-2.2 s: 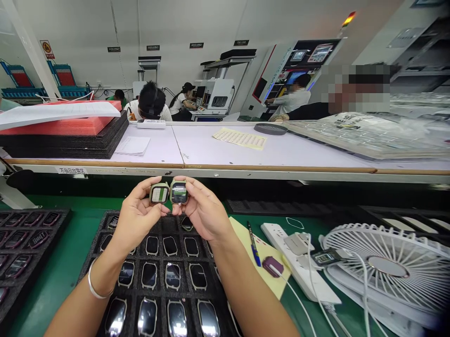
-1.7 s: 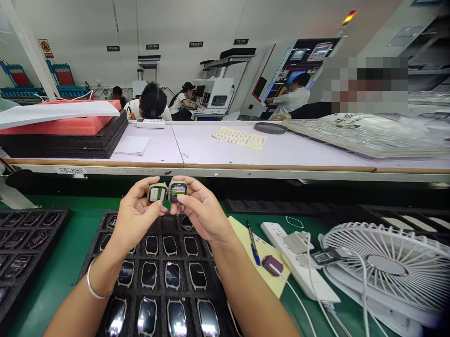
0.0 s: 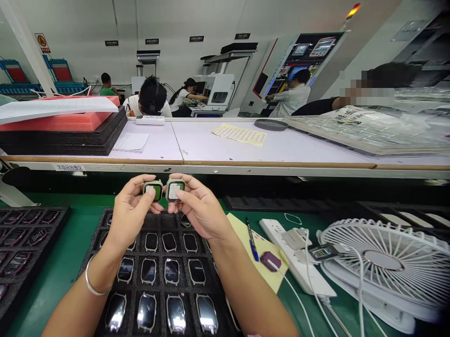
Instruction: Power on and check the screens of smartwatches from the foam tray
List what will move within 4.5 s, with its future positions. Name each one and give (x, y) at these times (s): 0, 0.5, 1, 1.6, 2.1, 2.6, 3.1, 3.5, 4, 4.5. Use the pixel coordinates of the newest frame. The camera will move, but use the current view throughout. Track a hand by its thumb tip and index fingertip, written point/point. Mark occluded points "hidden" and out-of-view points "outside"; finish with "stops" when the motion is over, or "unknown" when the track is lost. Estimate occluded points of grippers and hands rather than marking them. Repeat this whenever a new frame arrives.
left hand: (157, 189)/(155, 179) (160, 196)/(155, 171) (158, 188)/(158, 180) (164, 201)/(159, 170) (159, 194)/(157, 170) (159, 199)/(158, 170) (155, 198)/(156, 169) (152, 188)/(155, 172) (159, 200)/(157, 171) (150, 189)/(153, 169)

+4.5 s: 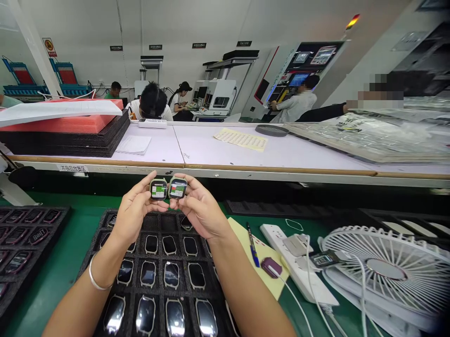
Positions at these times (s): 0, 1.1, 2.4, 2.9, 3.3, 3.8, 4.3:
green-cased smartwatch: (159, 189) (155, 195) (150, 221) stops
green-cased smartwatch: (178, 188) (178, 193) hidden (171, 223) (171, 223) hidden hidden
green-cased smartwatch: (186, 223) (186, 223) (186, 223) (180, 214) (146, 206) (154, 208) (146, 218)
green-cased smartwatch: hidden hidden (205, 224) (201, 220) (167, 211) (180, 213) (174, 222)
left hand: (152, 191)/(155, 172) (169, 201)/(157, 184) (188, 216)/(182, 221) (185, 213)/(180, 210) (161, 209)/(154, 198) (164, 210)/(163, 190) (155, 222)/(153, 204)
right hand: (178, 201)/(175, 176) (182, 180)/(170, 181) (206, 213)/(206, 219) (196, 219)/(195, 218) (168, 210)/(161, 199) (187, 214)/(174, 193) (182, 225)/(166, 207)

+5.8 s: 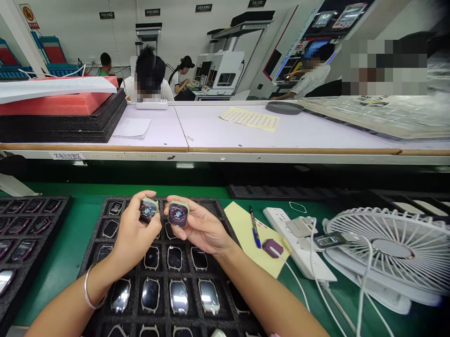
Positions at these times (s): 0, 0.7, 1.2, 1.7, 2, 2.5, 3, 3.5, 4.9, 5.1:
green-cased smartwatch: (148, 210) (149, 210) (149, 211) (149, 208) (155, 201) (158, 202) (159, 204) (159, 205) (163, 207) (163, 208)
green-cased smartwatch: (179, 214) (179, 216) (178, 216) (175, 210) (173, 203) (176, 202) (177, 204) (177, 204) (181, 204) (181, 204)
left hand: (158, 213)/(154, 196) (159, 215)/(155, 196) (158, 213)/(156, 195) (162, 211)/(156, 193) (155, 193)/(152, 187) (159, 196)/(157, 188) (162, 206)/(158, 195) (164, 207)/(158, 196) (161, 203)/(162, 197) (162, 206)/(162, 198)
right hand: (187, 216)/(168, 199) (189, 218)/(169, 200) (188, 219)/(169, 201) (183, 211)/(167, 196) (178, 197)/(170, 192) (175, 206)/(172, 192) (175, 205)/(172, 194) (176, 209)/(172, 195) (176, 204)/(175, 195) (176, 205)/(175, 196)

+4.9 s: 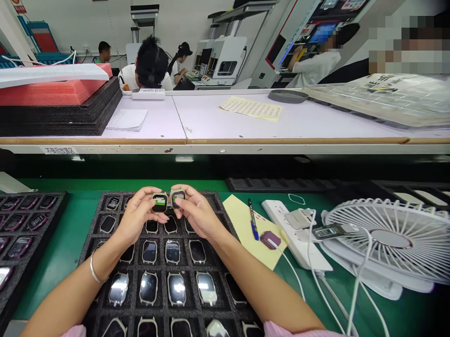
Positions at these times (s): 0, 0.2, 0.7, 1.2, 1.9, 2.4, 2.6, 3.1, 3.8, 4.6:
green-cased smartwatch: (160, 202) (160, 203) (158, 202) (158, 201) (195, 333) (163, 248) (155, 225) (140, 184) (149, 170) (151, 172)
green-cased smartwatch: (179, 198) (178, 199) (177, 199) (176, 199) (176, 197) (189, 263) (187, 235) (183, 173) (179, 173) (178, 172)
right hand: (173, 198)/(173, 190) (173, 199)/(172, 190) (174, 202)/(171, 191) (173, 204)/(171, 190) (175, 205)/(172, 188) (191, 312)/(177, 240) unknown

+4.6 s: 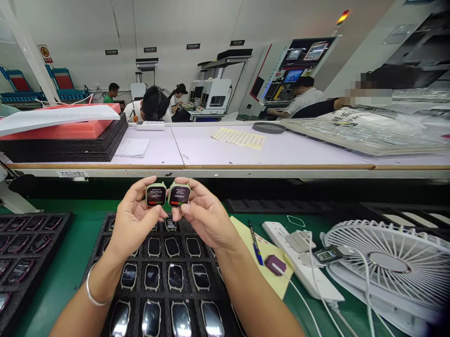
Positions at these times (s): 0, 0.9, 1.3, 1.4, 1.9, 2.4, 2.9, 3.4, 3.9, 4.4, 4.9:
right hand: (180, 207)/(176, 181) (180, 207)/(176, 182) (179, 208)/(175, 182) (179, 209)/(175, 183) (178, 207)/(173, 182) (179, 203)/(178, 184) (176, 205)/(178, 186) (186, 190)/(177, 178) (189, 185)/(179, 176) (180, 201)/(178, 177) (182, 197)/(176, 179)

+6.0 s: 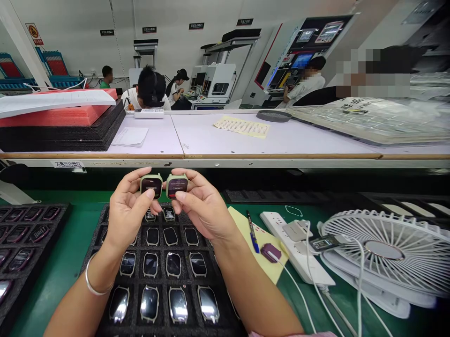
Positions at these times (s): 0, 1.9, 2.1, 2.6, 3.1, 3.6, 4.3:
green-cased smartwatch: (151, 185) (131, 193) (163, 195) (193, 212) (189, 214) stops
green-cased smartwatch: (177, 186) (194, 188) (211, 196) (235, 220) (222, 214) (213, 217) (199, 222)
pale-rimmed dark-screen smartwatch: (106, 235) (106, 235) (106, 235) (106, 235) (106, 235) (109, 235) (125, 209)
pale-rimmed dark-screen smartwatch: hidden (132, 237) (132, 237) (132, 237) (132, 237) (132, 237) (141, 226)
left hand: (155, 189)/(151, 170) (123, 192)/(124, 178) (174, 193)/(167, 182) (193, 221)/(195, 204) (186, 217)/(182, 200) (108, 240)/(104, 238) (130, 208)/(129, 204)
right hand: (175, 192)/(173, 173) (198, 178)/(180, 170) (193, 192)/(192, 183) (220, 228)/(215, 204) (210, 219)/(203, 202) (185, 218)/(178, 207) (139, 230)/(142, 225)

